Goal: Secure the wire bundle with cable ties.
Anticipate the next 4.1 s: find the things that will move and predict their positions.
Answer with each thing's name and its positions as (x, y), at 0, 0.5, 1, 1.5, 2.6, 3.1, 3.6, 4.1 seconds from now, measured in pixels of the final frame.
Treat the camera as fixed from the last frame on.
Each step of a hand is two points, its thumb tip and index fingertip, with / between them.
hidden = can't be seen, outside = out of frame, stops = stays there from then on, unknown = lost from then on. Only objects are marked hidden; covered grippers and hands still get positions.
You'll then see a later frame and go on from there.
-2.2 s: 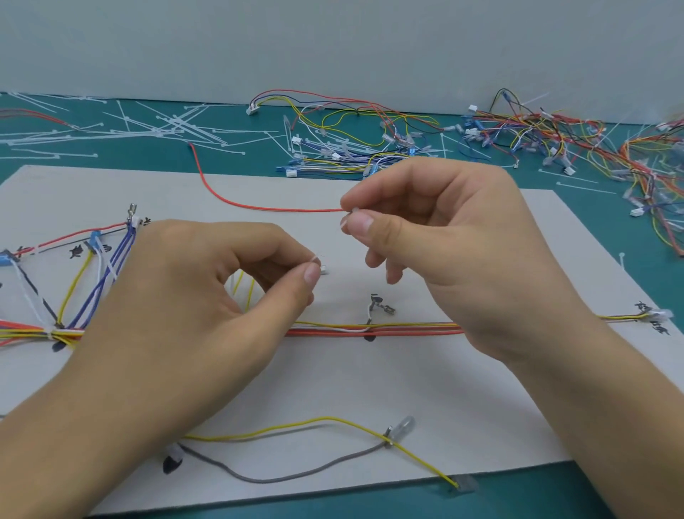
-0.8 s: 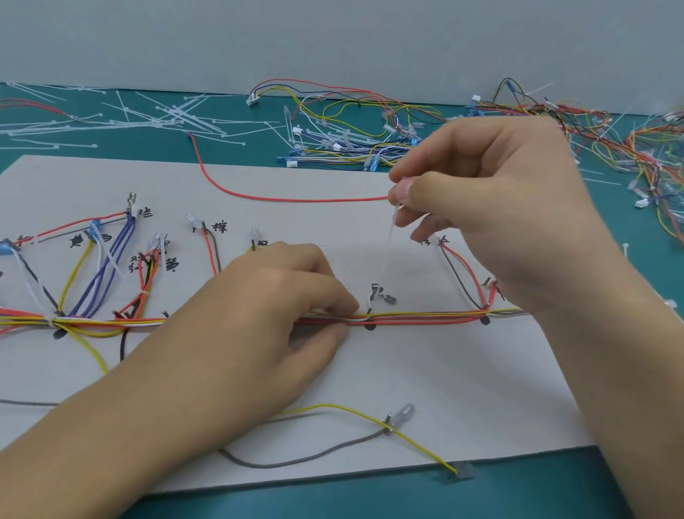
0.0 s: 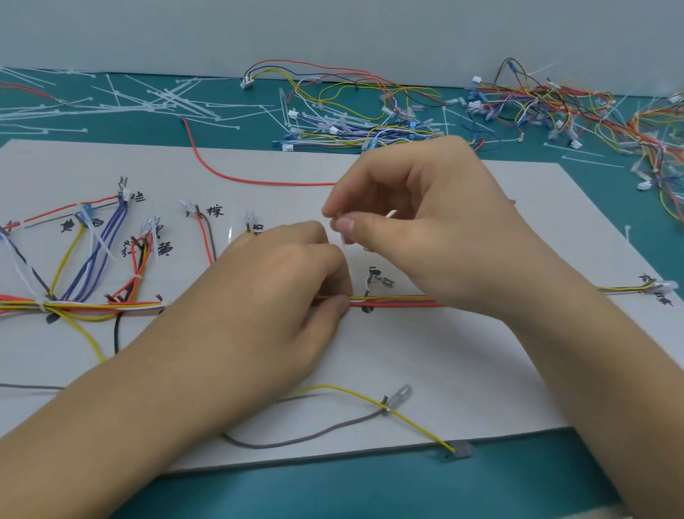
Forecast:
white cable tie: (346, 262) (348, 271) (351, 273) (361, 269) hidden hidden hidden hidden
left hand: (347, 299)/(348, 305) (346, 304)/(346, 306) (349, 310)/(346, 311) (353, 312)/(362, 312) (404, 356)/(375, 344) (377, 336)/(368, 344) (364, 276)/(359, 287) (374, 280)/(374, 288)
right hand: (345, 223)/(335, 220) (350, 239)/(337, 235) (349, 244)/(338, 241) (357, 234)/(346, 234) (355, 247)/(338, 248) (359, 244)/(341, 244) (368, 256)/(352, 259) (358, 275)/(358, 277)

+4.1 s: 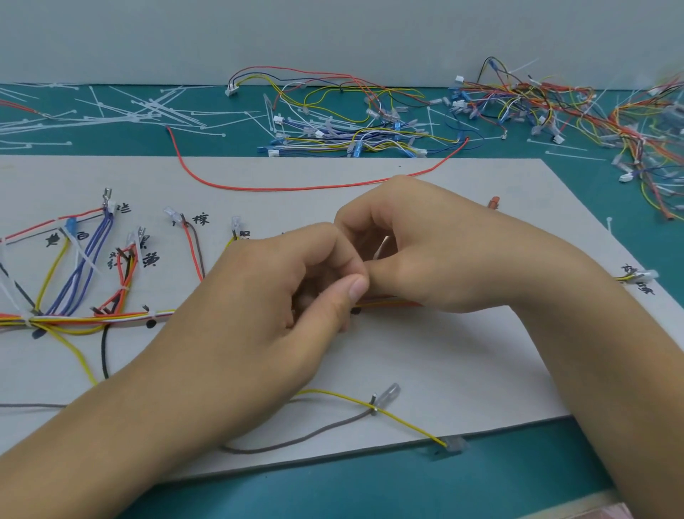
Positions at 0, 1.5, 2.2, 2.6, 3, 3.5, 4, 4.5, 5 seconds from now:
left hand: (357, 281)/(357, 290) (338, 288)/(336, 288) (324, 281)/(297, 272) (326, 279)/(294, 266) (326, 279)/(293, 263) (327, 280)/(295, 264) (328, 279)/(295, 264) (333, 278)/(298, 265) (338, 281)/(312, 265)
right hand: (344, 277)/(343, 279) (345, 255)/(335, 257) (344, 267)/(335, 267) (345, 267)/(336, 267) (347, 271)/(338, 273) (348, 274)/(340, 275) (344, 272)/(342, 267) (344, 273)/(345, 269) (353, 270)/(348, 271)

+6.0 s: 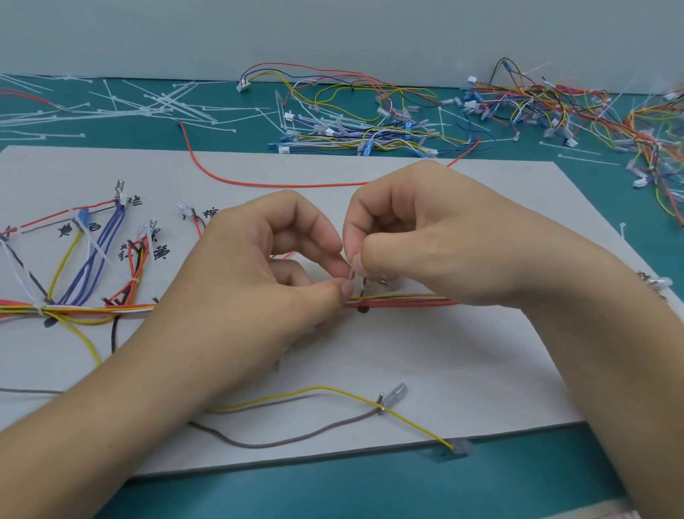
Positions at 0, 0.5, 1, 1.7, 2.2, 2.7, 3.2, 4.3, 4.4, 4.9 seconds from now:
white cable tie: (352, 274) (354, 274) (355, 275) (353, 268) (362, 276) (360, 275) (361, 269) (362, 262) (362, 264) (363, 258)
left hand: (356, 290)/(339, 253) (363, 297)/(342, 254) (365, 303)/(342, 266) (364, 303)/(340, 268) (367, 301)/(352, 261) (368, 298)/(349, 266) (361, 298)/(343, 274) stops
right hand: (363, 259)/(355, 273) (354, 250)/(352, 261) (357, 239)/(349, 248) (355, 234)/(345, 237) (352, 248)/(362, 248) (345, 240)/(369, 242) (341, 238)/(367, 243) (374, 271)/(367, 284) (377, 273)/(371, 284) (369, 274)/(368, 282)

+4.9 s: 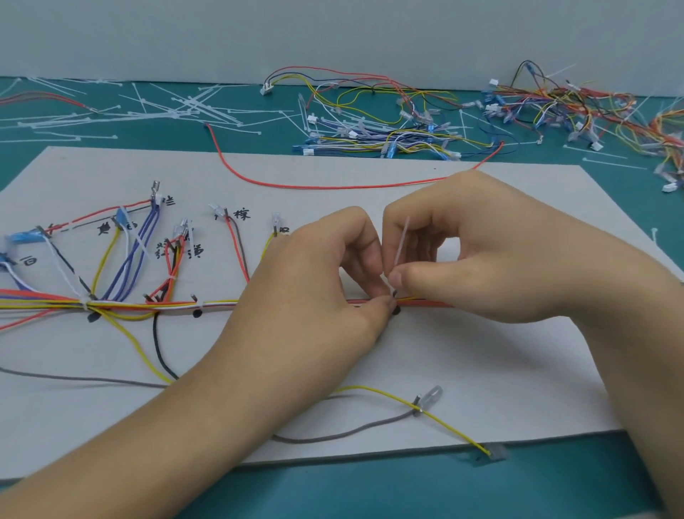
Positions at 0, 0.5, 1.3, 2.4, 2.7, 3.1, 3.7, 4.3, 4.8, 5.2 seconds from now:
white cable tie: (398, 260) (394, 268) (397, 264) (401, 261) (398, 261) (373, 260) (376, 260) (367, 258) (363, 259) (318, 255)
left hand: (391, 302)/(377, 279) (390, 301)/(389, 283) (392, 297)/(396, 300) (394, 298)/(389, 307) (394, 299)/(395, 315) (378, 301)/(363, 311) (378, 298)/(367, 302) (365, 292)/(365, 303) (359, 291)/(356, 303) (323, 290)/(317, 304)
right hand: (404, 275)/(403, 284) (418, 284)/(412, 275) (407, 275)/(407, 278) (401, 276)/(412, 277) (393, 268)/(409, 262) (377, 281)/(395, 269) (459, 235)/(488, 251) (494, 258)/(488, 265) (492, 268)/(496, 267) (455, 261)/(458, 254)

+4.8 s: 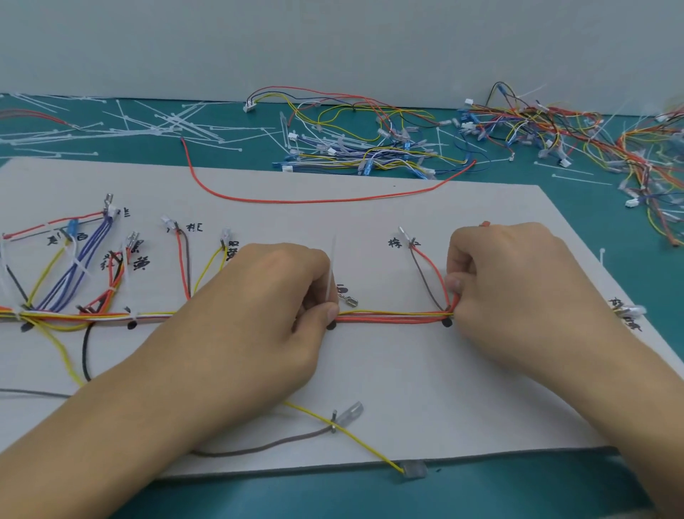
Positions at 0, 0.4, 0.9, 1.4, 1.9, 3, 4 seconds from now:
white cable tie: (330, 276) (290, 273) (237, 255) stops
left hand: (328, 306)/(323, 319) (292, 307)/(285, 320) (270, 276)/(263, 275) (299, 279)/(283, 293) (296, 281)/(277, 295) (295, 279)/(279, 290) (253, 183)/(260, 193)
right hand: (459, 282)/(460, 283) (422, 277)/(423, 271) (375, 280)/(385, 273) (387, 156)/(375, 163) (358, 136)/(353, 138) (379, 125)/(366, 119) (362, 199)/(352, 177)

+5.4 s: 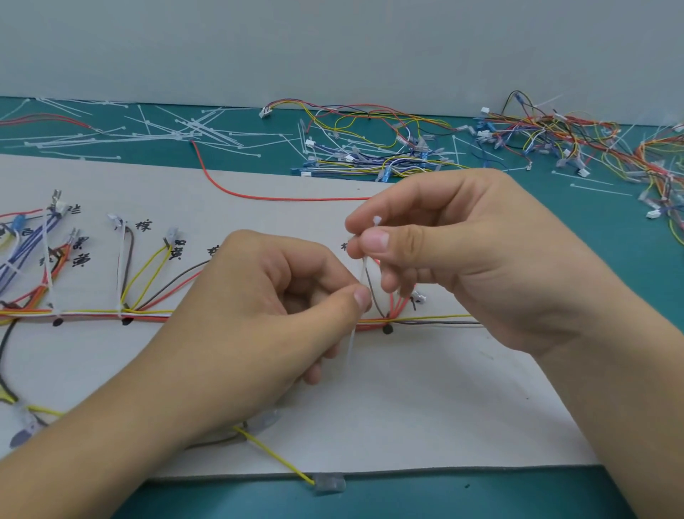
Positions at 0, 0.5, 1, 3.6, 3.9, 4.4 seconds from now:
white cable tie: (361, 284) (361, 257) (393, 258) (377, 290) (376, 270) (371, 271)
left hand: (362, 295)/(362, 315) (349, 282)/(361, 285) (358, 316)/(360, 322) (341, 303)/(338, 312) (397, 359)/(385, 352) (429, 380)/(394, 362)
right hand: (373, 248)/(359, 236) (380, 219)/(375, 201) (396, 216)/(388, 205) (370, 266)/(362, 264) (371, 278)/(362, 261) (375, 281)/(370, 271)

